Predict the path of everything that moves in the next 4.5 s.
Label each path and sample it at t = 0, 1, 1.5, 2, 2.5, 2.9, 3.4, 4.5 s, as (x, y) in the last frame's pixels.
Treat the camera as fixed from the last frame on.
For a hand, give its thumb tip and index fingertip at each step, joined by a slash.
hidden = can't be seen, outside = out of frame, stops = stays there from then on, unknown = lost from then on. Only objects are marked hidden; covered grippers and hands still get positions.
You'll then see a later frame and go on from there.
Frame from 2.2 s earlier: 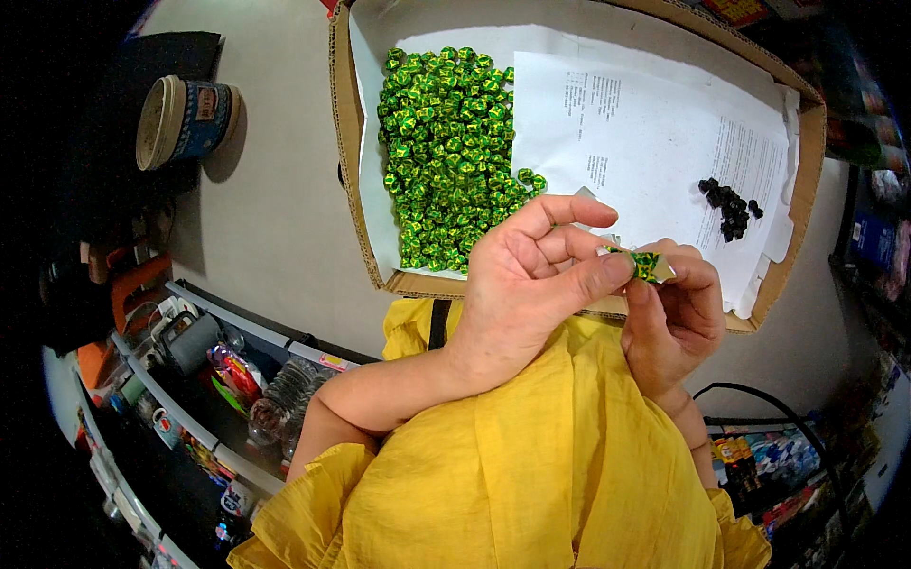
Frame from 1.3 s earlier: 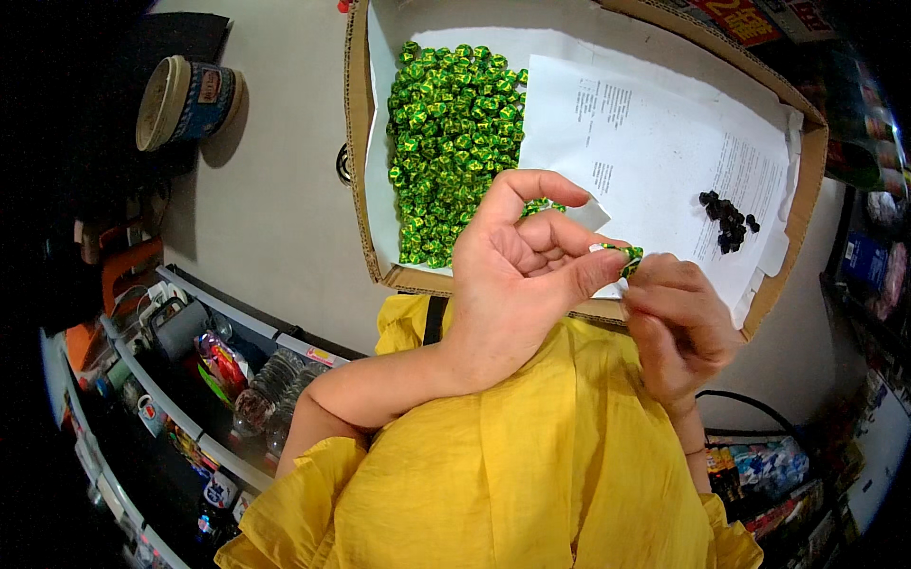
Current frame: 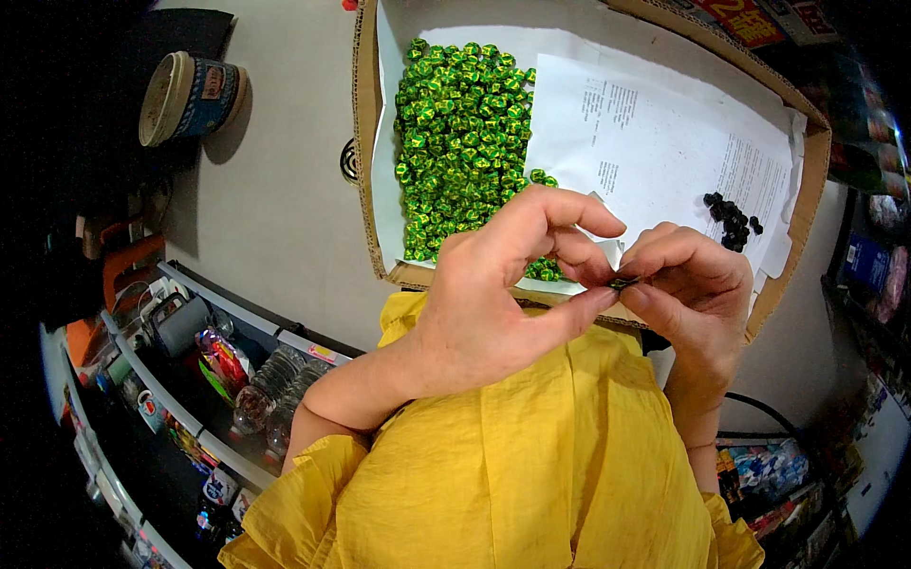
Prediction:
green foil-wrapped ball: (622, 283) (642, 314) (633, 260) (621, 284) (619, 300) (611, 266) (609, 227) (627, 237)
left hand: (594, 299)/(601, 223) (620, 313)/(618, 293) (608, 286)/(613, 258) (611, 283)/(599, 265) (604, 298)/(601, 278) (596, 272)/(595, 229) (596, 219)/(583, 180) (624, 249)/(624, 189)
right hand: (623, 294)/(634, 266) (627, 314)/(650, 303) (647, 253)/(642, 253) (630, 271)/(631, 275) (615, 308)/(638, 292) (606, 280)/(620, 249) (608, 273)/(621, 218) (632, 251)/(650, 233)

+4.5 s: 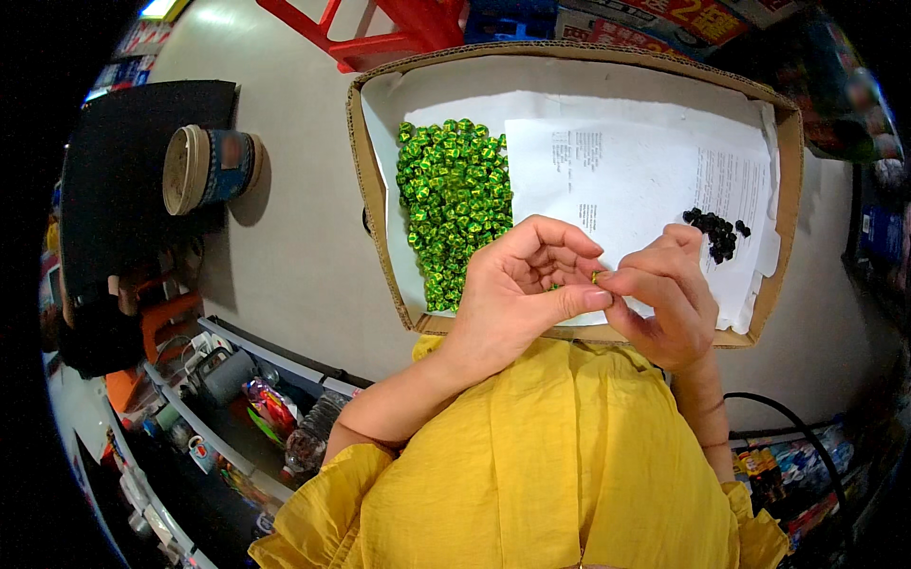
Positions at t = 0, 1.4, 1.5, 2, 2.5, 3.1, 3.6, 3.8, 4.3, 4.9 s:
green and silver foil wrapper: (580, 252) (580, 252) (590, 257) (611, 265) (619, 268) (622, 271) (624, 261) (626, 257) (626, 257) (622, 282)
small black pellet: hidden hidden hidden hidden hidden hidden hidden (682, 248) (629, 264) (621, 286)
left hand: (595, 291)/(592, 237) (560, 252)/(570, 239) (573, 248)/(582, 235) (612, 277)/(610, 247) (604, 257)/(591, 231) (605, 269)/(607, 258) (607, 257)/(613, 244) (611, 253)/(614, 237) (618, 265)/(621, 236) (611, 279)/(614, 252)
right hand: (609, 288)/(614, 275) (619, 282)/(624, 274) (621, 279)/(628, 273) (621, 275)/(623, 266) (626, 286)/(627, 292) (700, 231)/(705, 220) (708, 235)/(713, 224) (683, 260)/(695, 246) (632, 276)/(645, 261) (635, 306)/(640, 293)

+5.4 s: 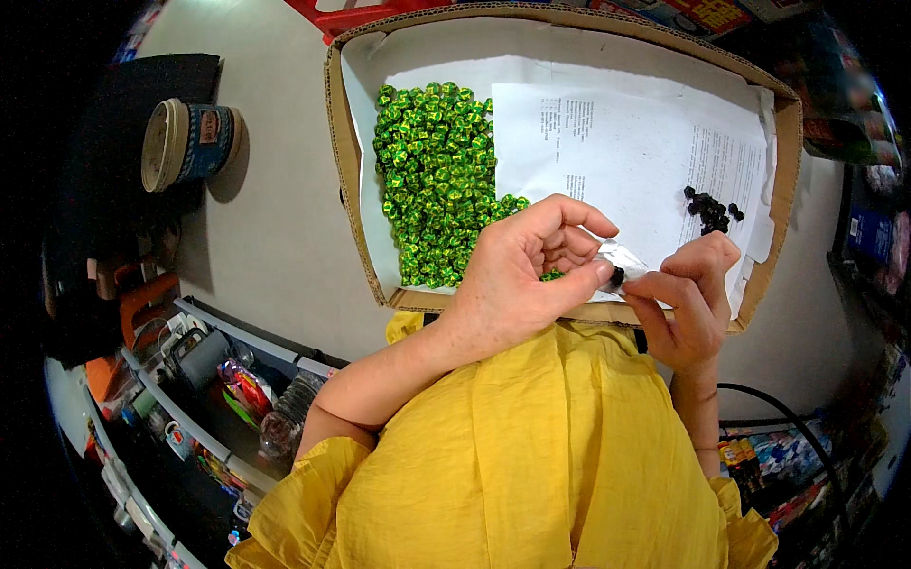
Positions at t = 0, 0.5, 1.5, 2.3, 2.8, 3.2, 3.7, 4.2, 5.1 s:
green and silver foil wrapper: (618, 266) (617, 267) (618, 271) (619, 280) (622, 283) (619, 290) (616, 298) stops
small black pellet: (616, 276) (611, 270) (617, 280) (614, 287) (620, 299) (613, 299) (613, 310) (616, 307) (607, 302)
left hand: (606, 270)/(606, 235) (602, 265)/(600, 225) (599, 272)/(601, 233) (602, 283)/(598, 230) (605, 307)/(603, 247) (599, 305)/(595, 239) (601, 309)/(597, 247) (599, 312)/(599, 248) (596, 324)/(605, 248)
right hand: (622, 295)/(636, 285) (617, 301)/(628, 290) (620, 296)/(637, 280) (625, 315)/(631, 301) (622, 309)/(656, 278) (615, 321)/(628, 308) (621, 325)/(638, 305) (618, 325)/(638, 309) (627, 297)/(641, 280)

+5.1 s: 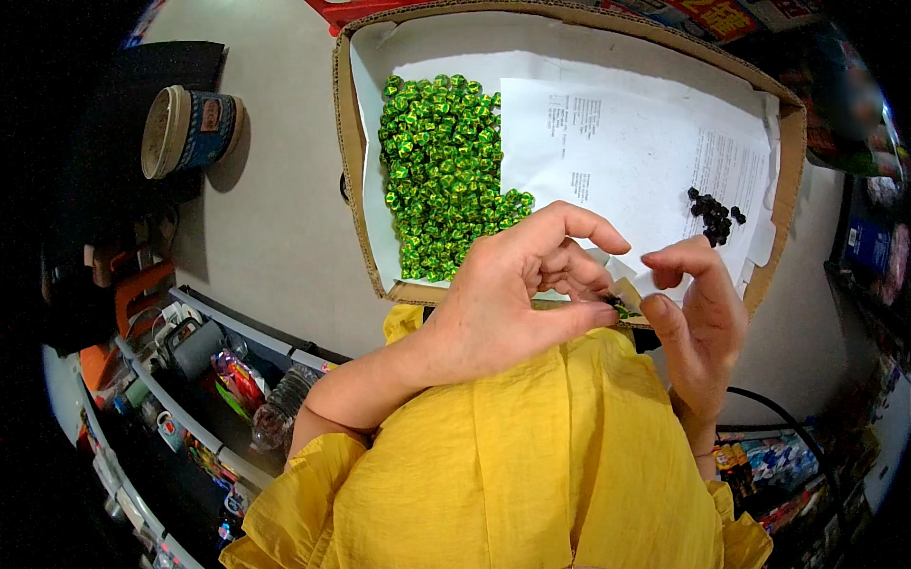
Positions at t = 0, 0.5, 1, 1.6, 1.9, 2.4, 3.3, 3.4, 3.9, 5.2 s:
green and silver foil wrapper: (623, 299) (617, 307) (615, 302) (615, 293) (615, 289) (604, 301) (626, 277) (631, 276) (613, 263) (614, 273)
left hand: (601, 323)/(612, 249) (590, 322)/(605, 244) (597, 318)/(594, 236) (598, 309)/(597, 235) (601, 309)/(602, 243) (599, 313)/(605, 252) (604, 292)/(608, 233) (608, 289)/(607, 230) (594, 272)/(574, 202) (589, 290)/(588, 223)
right hand: (631, 298)/(646, 281) (635, 305)/(640, 310) (624, 324)/(642, 310) (622, 307)/(636, 287) (620, 299)/(633, 282) (630, 343)/(630, 314) (618, 296)/(642, 274) (624, 290)/(649, 275) (632, 320)/(633, 291) (615, 290)/(621, 259)

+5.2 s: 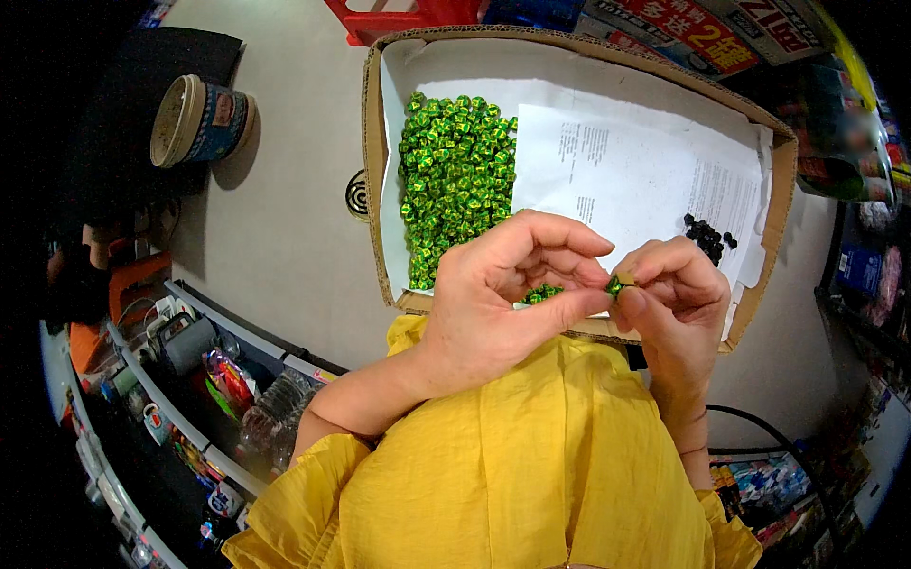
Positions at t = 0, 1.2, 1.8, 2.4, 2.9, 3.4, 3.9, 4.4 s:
green and silver foil wrapper: (619, 284) (631, 292) (614, 286) (618, 278) (610, 302) (595, 305) (598, 294) (598, 296)
left hand: (597, 299)/(599, 238) (601, 291)/(608, 276) (592, 282)/(593, 261) (600, 280)/(601, 261) (588, 312)/(592, 288) (587, 316)/(577, 282) (579, 295)/(577, 264) (585, 298)/(573, 248)
right hand: (620, 301)/(626, 273) (611, 304)/(631, 286) (610, 298)/(619, 281) (603, 293)/(631, 273) (616, 307)/(624, 290) (599, 314)/(604, 296) (592, 306)/(616, 270) (590, 311)/(609, 287)

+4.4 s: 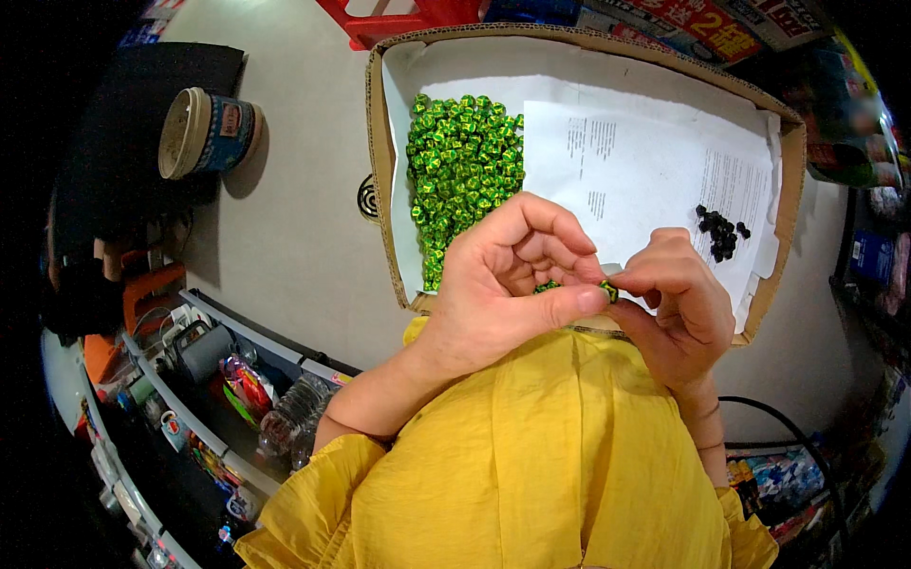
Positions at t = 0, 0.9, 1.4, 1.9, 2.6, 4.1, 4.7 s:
green and silver foil wrapper: (608, 292) (603, 295) (596, 260) hidden hidden hidden hidden
silver-backed foil wrapper: hidden hidden hidden (602, 277) (575, 328) (654, 275) (637, 272)
left hand: (595, 294)/(581, 244) (595, 309)/(580, 234) (588, 273)/(573, 212) (489, 224)/(493, 201) (539, 343)/(546, 358) (600, 278)/(618, 262) (628, 263)/(627, 242)
right hand: (601, 307)/(618, 282) (583, 310)/(616, 276) (598, 281)/(607, 252) (611, 300)/(623, 292) (593, 349)/(587, 320) (659, 280)/(678, 259) (650, 273)/(651, 268)

